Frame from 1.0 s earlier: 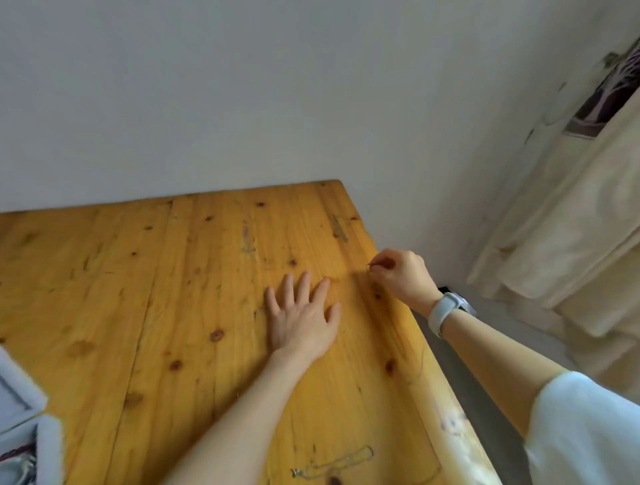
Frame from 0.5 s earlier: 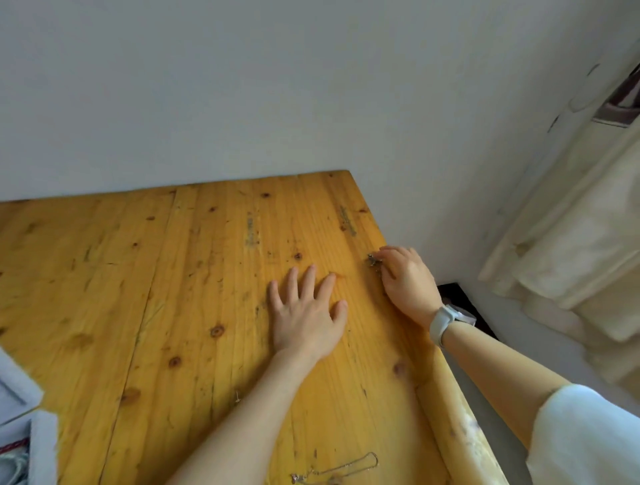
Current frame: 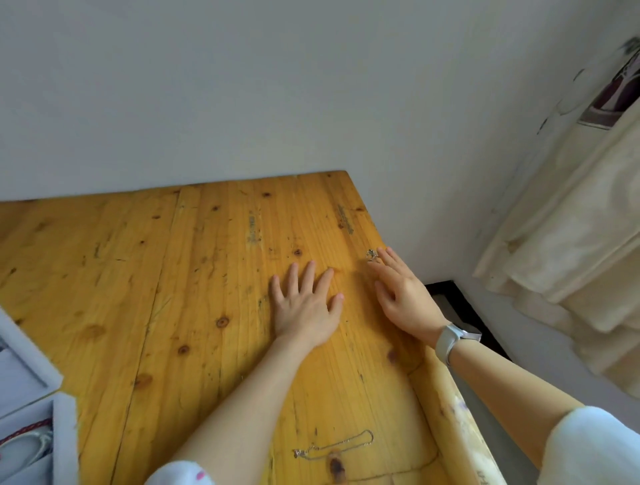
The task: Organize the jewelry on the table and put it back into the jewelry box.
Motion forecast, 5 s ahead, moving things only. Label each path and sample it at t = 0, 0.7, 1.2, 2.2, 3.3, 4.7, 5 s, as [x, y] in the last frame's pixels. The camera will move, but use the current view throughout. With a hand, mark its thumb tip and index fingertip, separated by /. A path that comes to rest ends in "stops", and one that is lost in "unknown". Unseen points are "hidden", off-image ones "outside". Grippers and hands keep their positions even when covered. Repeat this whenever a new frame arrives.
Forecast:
thin silver chain bracelet: [333, 446] [331, 434] [399, 293] [384, 293] [388, 297] stops
small stud earrings: [245, 382] [245, 382] [245, 382] [245, 382] hidden [411, 328] [412, 335]
left hand: [340, 289]/[329, 262] [318, 354]/[321, 327] [340, 334]/[332, 319] [343, 332]/[335, 311] [189, 419]/[190, 391] [356, 365]/[344, 327] [306, 377]/[308, 350]
right hand: [377, 280]/[366, 259] [362, 410]/[360, 414] [408, 284]/[394, 285] [406, 317]/[386, 301] [250, 380]/[249, 375] [413, 342]/[413, 321] [366, 379]/[355, 362]

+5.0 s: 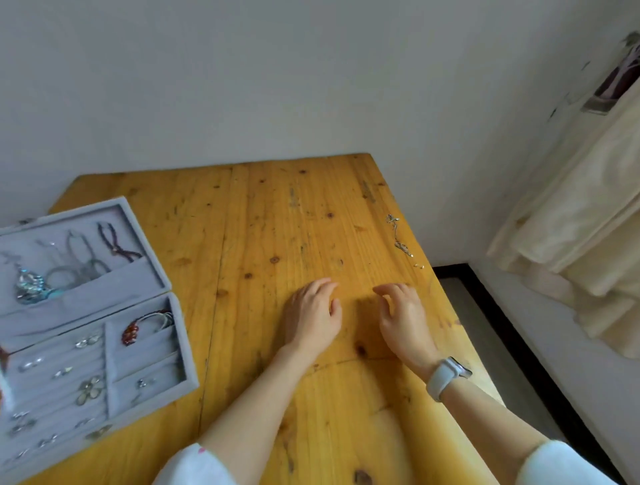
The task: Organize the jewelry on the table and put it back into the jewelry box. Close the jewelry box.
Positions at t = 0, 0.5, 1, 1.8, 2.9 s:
grey jewelry box: [85, 335] [85, 335] [126, 339] [128, 353] [126, 312]
left hand: [339, 295]/[340, 279] [31, 296]/[45, 277] outside [29, 463]/[36, 418] [44, 452]/outside
right hand: [383, 297]/[375, 287] [141, 257]/[134, 244] [56, 222]/[62, 212] [71, 423]/[109, 392] [73, 393]/[93, 342]

